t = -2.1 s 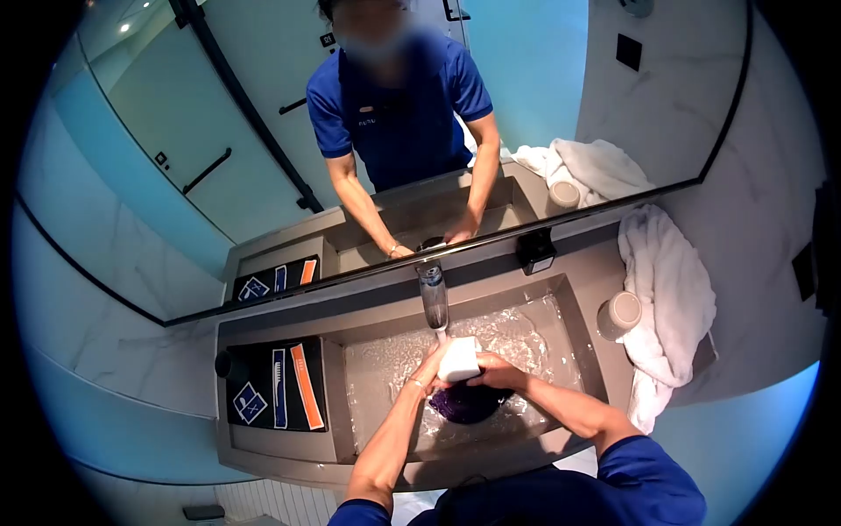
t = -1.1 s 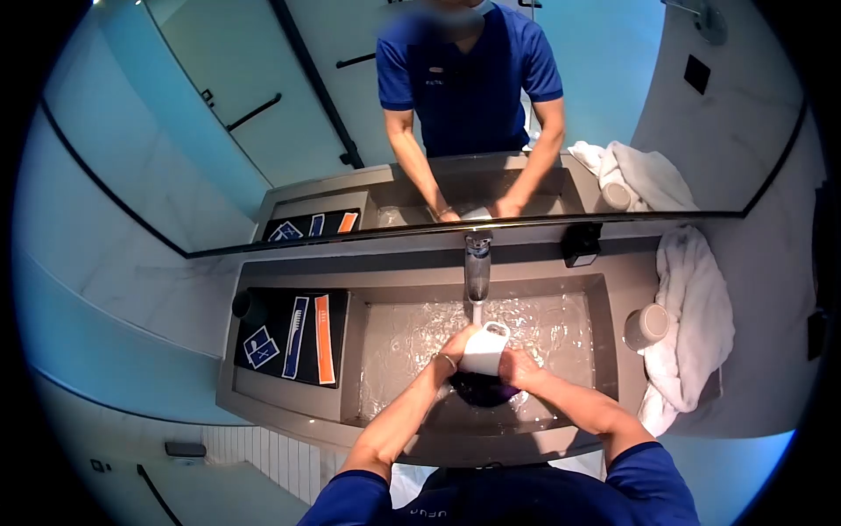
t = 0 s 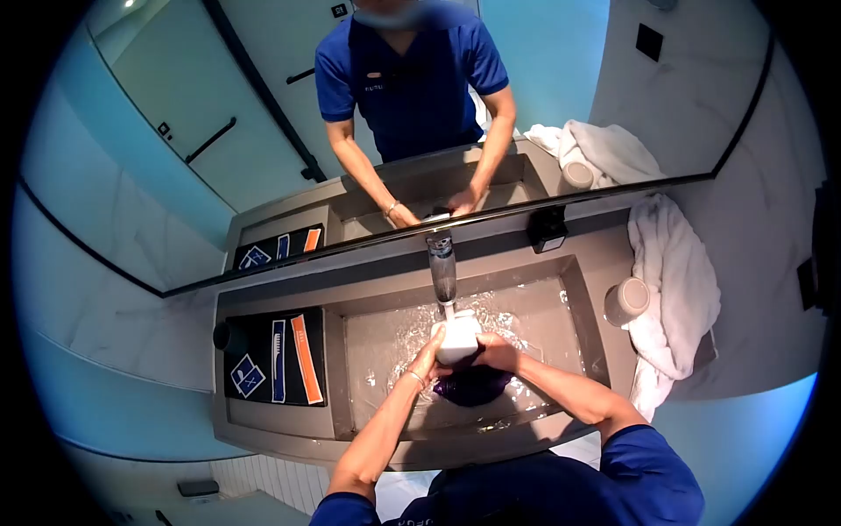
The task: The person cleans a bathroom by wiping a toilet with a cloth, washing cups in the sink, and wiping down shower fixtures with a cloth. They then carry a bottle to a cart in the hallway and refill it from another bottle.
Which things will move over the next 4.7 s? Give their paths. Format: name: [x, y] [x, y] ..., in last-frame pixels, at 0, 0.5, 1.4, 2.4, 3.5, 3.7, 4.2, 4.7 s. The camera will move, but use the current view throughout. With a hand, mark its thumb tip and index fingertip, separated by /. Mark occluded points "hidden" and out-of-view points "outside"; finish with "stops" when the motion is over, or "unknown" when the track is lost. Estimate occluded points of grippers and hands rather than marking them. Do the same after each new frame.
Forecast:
white mug: [457, 339] [437, 343] [448, 325] [591, 263] [597, 257] stops
purple cloth: [472, 383] [476, 372] [485, 374] [517, 375] [451, 378] [434, 386] [471, 363] [458, 375]
left hand: [444, 327]/[452, 329] [425, 324]/[445, 327] [420, 321]/[443, 312] [611, 284]/[609, 243] [438, 383]/[417, 364] [426, 367]/[428, 354] [418, 372]/[421, 362] [449, 356]/[457, 350]
right hand: [472, 367]/[454, 348] [483, 368]/[473, 341] [514, 360]/[505, 358] [532, 370]/[533, 355] [474, 376]/[484, 344] [442, 396]/[425, 376] [524, 348]/[541, 326] [460, 386]/[447, 364]

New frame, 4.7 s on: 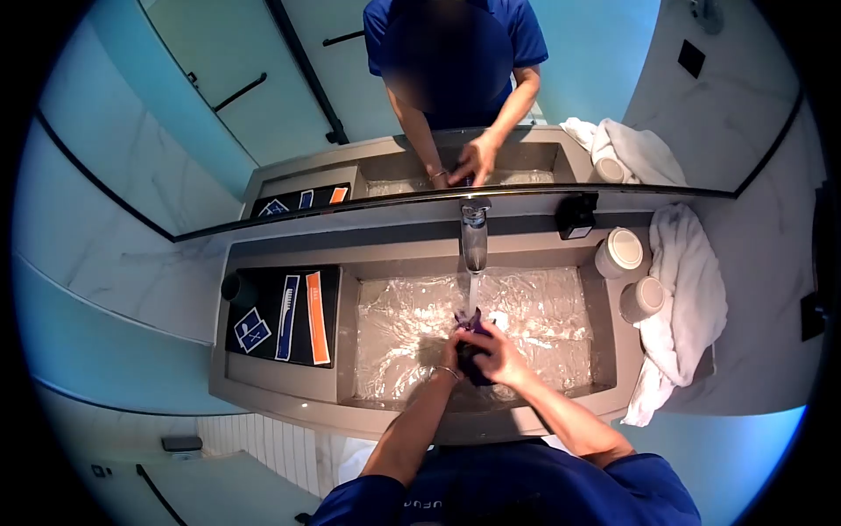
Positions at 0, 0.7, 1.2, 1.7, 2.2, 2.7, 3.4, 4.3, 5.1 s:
purple cloth: [472, 350] [500, 346] [511, 346] [521, 355] [503, 357] [518, 328] [497, 156] [424, 329] [251, 302]
left hand: [463, 331]/[471, 326] [416, 333]/[415, 327] [500, 338]/[500, 314] [466, 327]/[458, 328] [436, 338]/[425, 337] [456, 291]/[443, 296] outside [369, 360]/[371, 360] [118, 135]/[130, 121]
right hand: [474, 360]/[465, 336] [560, 371]/[557, 355] [550, 368]/[552, 342] [544, 292]/[555, 285] [532, 312]/[536, 307] [593, 268]/[593, 266] unknown

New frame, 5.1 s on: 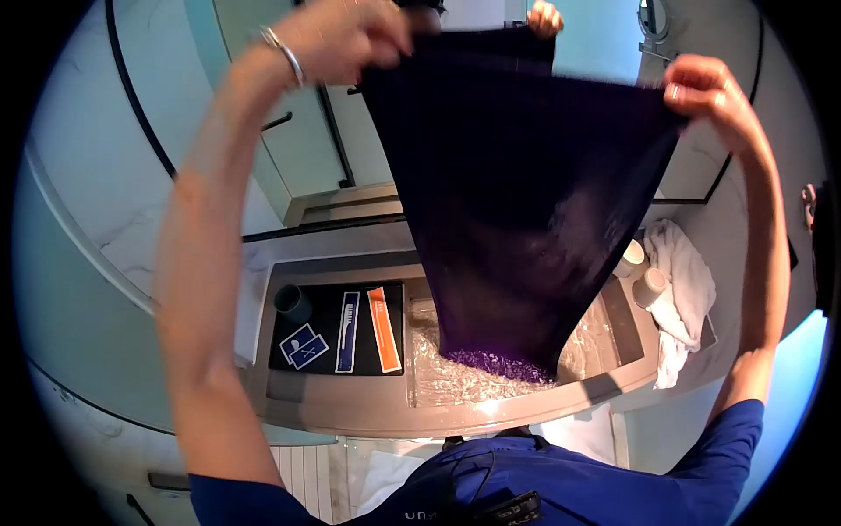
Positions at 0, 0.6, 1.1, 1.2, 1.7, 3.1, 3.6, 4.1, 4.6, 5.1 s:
purple cloth: [518, 210] [481, 338] [486, 364] [494, 362] [588, 252] [543, 330] [506, 338] [519, 332] [523, 325] [576, 330]
left hand: [392, 60]/[399, 59] [425, 325]/[428, 326] [437, 398]/[435, 398] [442, 392]/[442, 391] [539, 218]/[513, 153] [545, 336]/[542, 321] [478, 333]/[503, 315] [485, 331]/[515, 313] [491, 329]/[527, 308] [560, 324]/[579, 320]
right hand: [668, 98]/[667, 96] [530, 319]/[519, 319] [521, 391]/[525, 390] [525, 379]/[534, 379] [576, 162]/[581, 156] [568, 302]/[559, 282] [549, 298]/[547, 280] [533, 331]/[530, 325] [538, 339]/[531, 318] [580, 291]/[572, 293]

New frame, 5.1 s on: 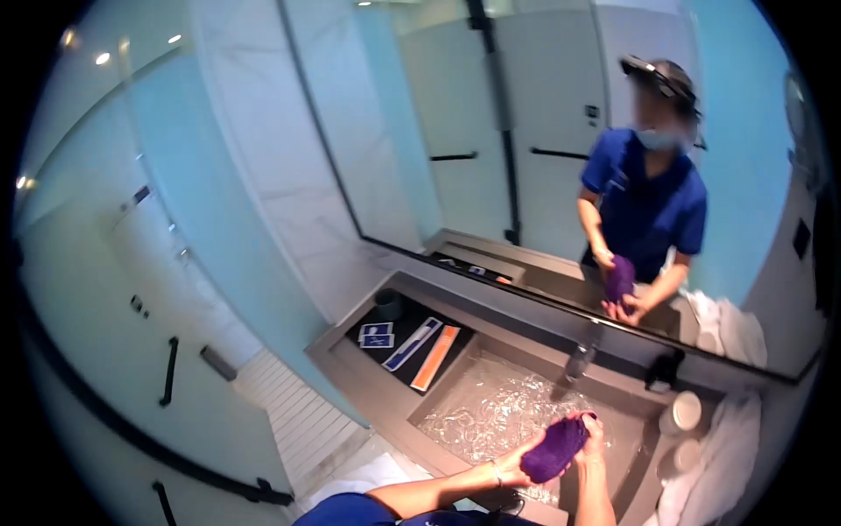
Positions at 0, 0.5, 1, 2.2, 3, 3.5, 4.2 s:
purple cloth: [555, 450] [540, 458] [571, 438] [580, 477] [222, 503] [255, 492] [204, 411]
left hand: [541, 432]/[567, 443] [558, 461]/[562, 448] [557, 402]/[573, 407] [555, 500]/[569, 481] [191, 498]/[204, 492] [244, 502]/[259, 503] [188, 414]/[190, 413]
right hand: [585, 418]/[578, 416] [548, 448]/[556, 429] [586, 447]/[594, 436] [592, 438]/[584, 448] [243, 515]/[232, 491] [236, 493]/[258, 506] [220, 414]/[226, 423]

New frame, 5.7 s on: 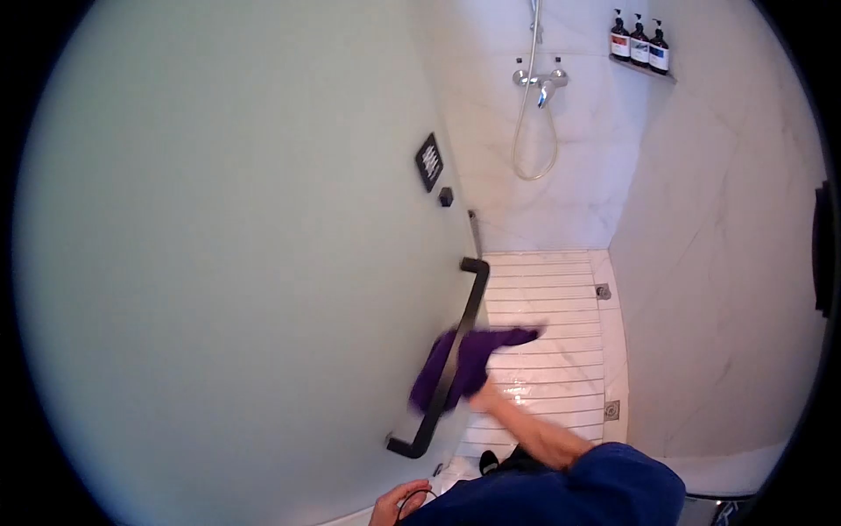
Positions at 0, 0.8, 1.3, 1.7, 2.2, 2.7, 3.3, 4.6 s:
purple cloth: [460, 364] [621, 125] [528, 80] [524, 79] [551, 72] [571, 99] [540, 136] outside
left hand: [424, 492]/[427, 484] [557, 194]/[560, 195] [492, 133]/[495, 135] [471, 140]/[474, 142] [509, 128]/[509, 131] [524, 135]/[527, 139] [493, 129]/[496, 133] outside
right hand: [462, 375]/[452, 366] [611, 105]/[604, 111] [528, 90]/[524, 84] [537, 82]/[526, 80] [549, 79]/[552, 74] [571, 102]/[569, 102] [550, 131]/[554, 126] outside

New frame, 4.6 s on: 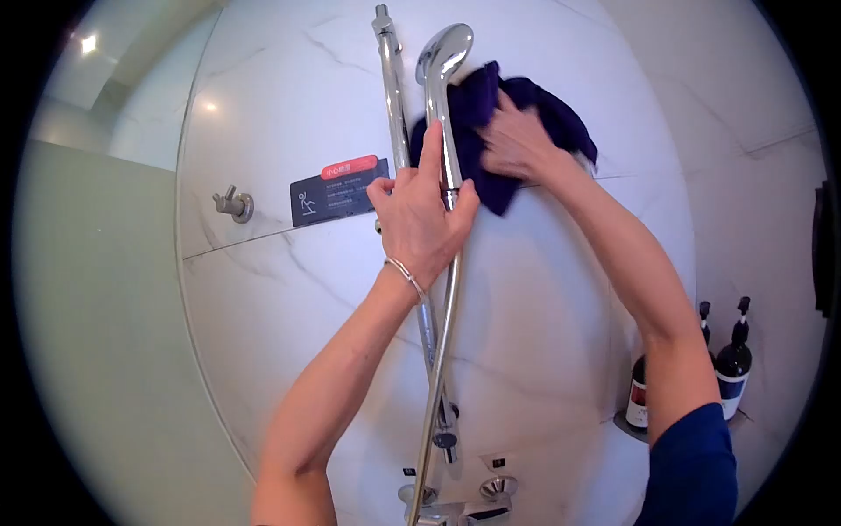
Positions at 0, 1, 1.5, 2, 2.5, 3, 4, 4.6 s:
purple cloth: [502, 134] [390, 218] [407, 458] [337, 326] [412, 497] [480, 478] [389, 472] [526, 523]
left hand: [465, 191]/[432, 125] [275, 295]/[269, 272] [164, 354]/[158, 342] [173, 404]/[172, 400] [159, 427]/[159, 423] unknown
right hand: [486, 160]/[478, 144] [390, 211]/[381, 175] [401, 442]/[394, 424] [359, 354]/[349, 304] [410, 500]/[397, 463] [440, 418]/[459, 373] [414, 470]/[402, 470] [532, 521]/[521, 524]

